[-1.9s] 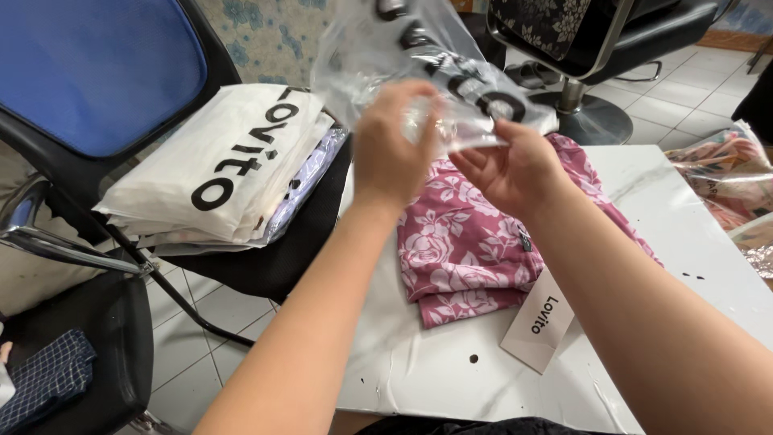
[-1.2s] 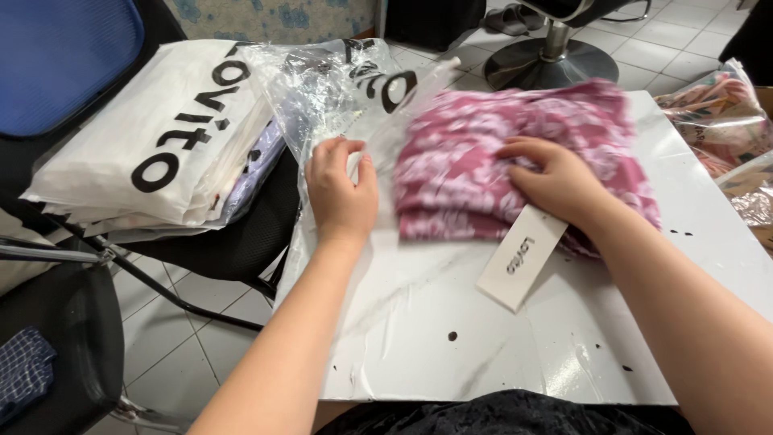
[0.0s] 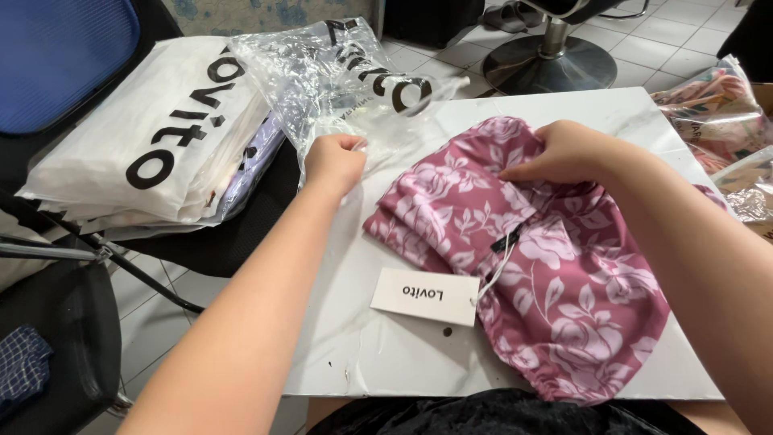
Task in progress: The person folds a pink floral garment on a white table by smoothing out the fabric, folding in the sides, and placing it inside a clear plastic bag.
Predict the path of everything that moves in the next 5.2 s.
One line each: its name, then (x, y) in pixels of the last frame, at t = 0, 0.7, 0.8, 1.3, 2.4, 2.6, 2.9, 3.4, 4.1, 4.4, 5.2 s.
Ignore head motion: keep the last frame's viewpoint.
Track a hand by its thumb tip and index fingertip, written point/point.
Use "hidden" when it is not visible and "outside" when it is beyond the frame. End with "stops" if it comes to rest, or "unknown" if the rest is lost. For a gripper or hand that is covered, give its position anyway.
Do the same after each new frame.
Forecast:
pink floral garment: (537, 248) (526, 251) (524, 253) (546, 227) (512, 204) (516, 200) (513, 194) (505, 216) (434, 235) (437, 255) (406, 228)
clear plastic Lovito bag: (344, 97) (380, 98) (384, 92) (397, 100) (373, 107) (365, 106) (370, 104) (376, 110) (450, 99) (453, 97) (522, 109)
left hand: (361, 153)/(364, 142) (391, 129)/(389, 131) (402, 126)/(403, 124) (386, 181)/(378, 164) (371, 167)/(365, 158) (367, 172)/(364, 153) (369, 173)/(368, 158) (395, 183)/(379, 167) (366, 141)/(362, 122) (505, 178)/(463, 162) (482, 162)/(460, 153)
right hand: (511, 176)/(540, 156) (493, 181)/(476, 166) (492, 181)/(477, 168) (515, 137)/(539, 118) (387, 175)/(380, 159) (382, 178)/(377, 166) (374, 177)/(372, 161) (447, 158)/(460, 126) (514, 157)/(518, 132) (498, 148)/(498, 130) (502, 158)/(494, 153)

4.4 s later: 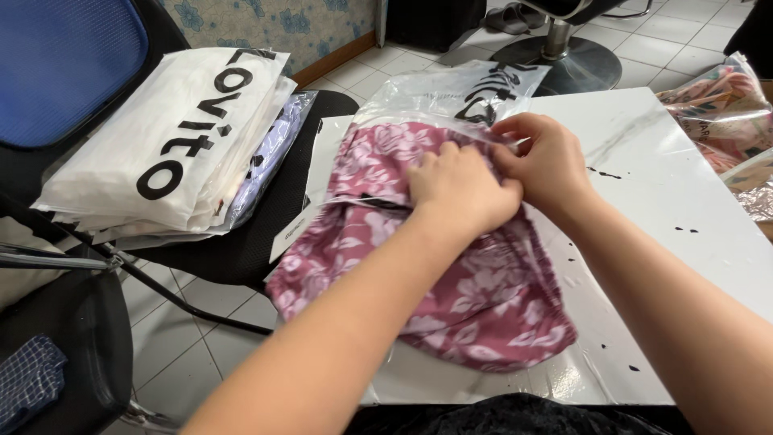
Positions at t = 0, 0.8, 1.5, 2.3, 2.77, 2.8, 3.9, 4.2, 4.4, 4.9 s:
pink floral garment: (441, 260) (409, 234) (422, 250) (426, 239) (444, 211) (445, 209) (421, 199) (425, 190) (429, 172) (470, 181)
clear plastic Lovito bag: (453, 103) (523, 114) (553, 126) (538, 112) (519, 114) (519, 112) (519, 111) (529, 110) (553, 108) (588, 127)
left hand: (507, 182)/(465, 167) (483, 167)/(462, 158) (397, 176)/(364, 167) (425, 131)/(416, 129) (397, 153)/(399, 135) (387, 154)/(392, 135) (534, 252)/(505, 178) (504, 202)/(504, 180) (507, 175)/(496, 170) (433, 151)/(421, 127)
right hand: (499, 152)/(499, 134) (503, 162)/(495, 157) (454, 192)/(456, 155) (444, 149)/(440, 132) (511, 187)/(508, 171) (511, 186)/(508, 170) (524, 171)/(527, 160) (528, 167)/(528, 159) (518, 174)/(516, 165) (496, 197)/(499, 160)

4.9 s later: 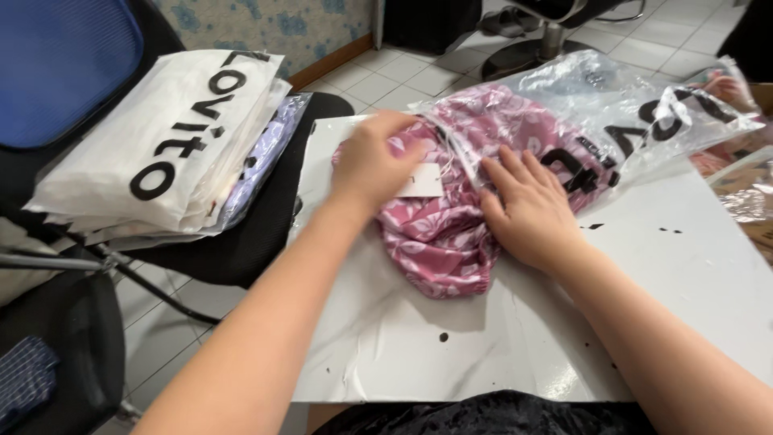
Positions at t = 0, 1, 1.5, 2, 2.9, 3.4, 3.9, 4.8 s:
pink floral garment: (459, 181) (443, 210) (453, 169) (444, 151) (463, 153) (463, 136) (454, 137) (454, 147)
clear plastic Lovito bag: (574, 127) (478, 108) (470, 113) (468, 107) (476, 115) (459, 109) (452, 123) (453, 129)
left hand: (422, 151)/(410, 128) (401, 141)/(402, 129) (405, 155)/(405, 140) (509, 258)/(515, 179) (409, 180)/(407, 141) (396, 160)/(398, 156) (386, 179)/(394, 154) (376, 182)/(383, 163)
right hand: (484, 196)/(487, 160) (406, 142)/(394, 127) (512, 166)/(510, 139) (521, 152)/(524, 135) (505, 181)/(500, 165) (449, 193)/(430, 162) (417, 189)/(418, 163) (564, 150)/(579, 143)

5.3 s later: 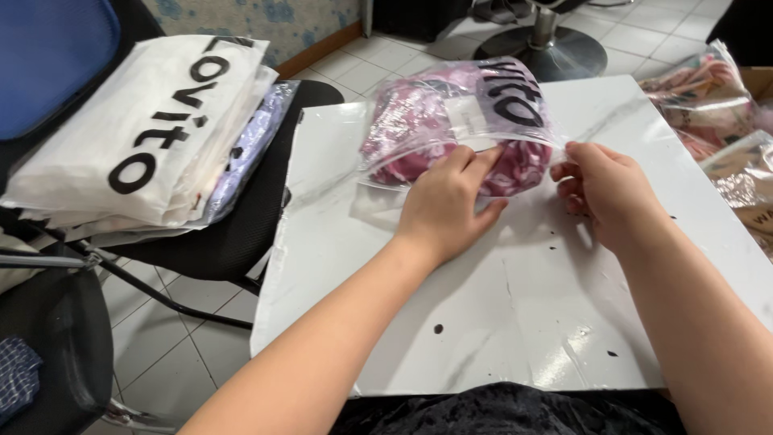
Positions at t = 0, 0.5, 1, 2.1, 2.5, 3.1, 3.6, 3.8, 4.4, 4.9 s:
pink floral garment: (459, 127) (454, 119) (427, 113) (455, 116) (469, 132) (466, 135) (479, 221) (482, 205) (476, 215) (481, 213)
clear plastic Lovito bag: (459, 118) (454, 122) (433, 122) (455, 122) (469, 138) (466, 148) (485, 227) (482, 209) (479, 218) (484, 218)
left hand: (493, 204)/(495, 165) (493, 177)/(493, 157) (461, 194)/(470, 159) (419, 168)/(420, 165) (358, 196)/(352, 198) (379, 227)/(367, 223) (444, 126)/(438, 93) (462, 134)/(438, 96) (460, 147)/(431, 126) (453, 155)/(429, 126)
right hand: (572, 149)/(562, 159) (556, 163)/(552, 178) (481, 171)/(480, 191) (567, 147)/(558, 152) (597, 166)/(589, 176) (491, 200)/(477, 157) (482, 128)/(501, 82) (466, 142)/(490, 95) (465, 154)/(484, 118) (468, 136)/(484, 100)

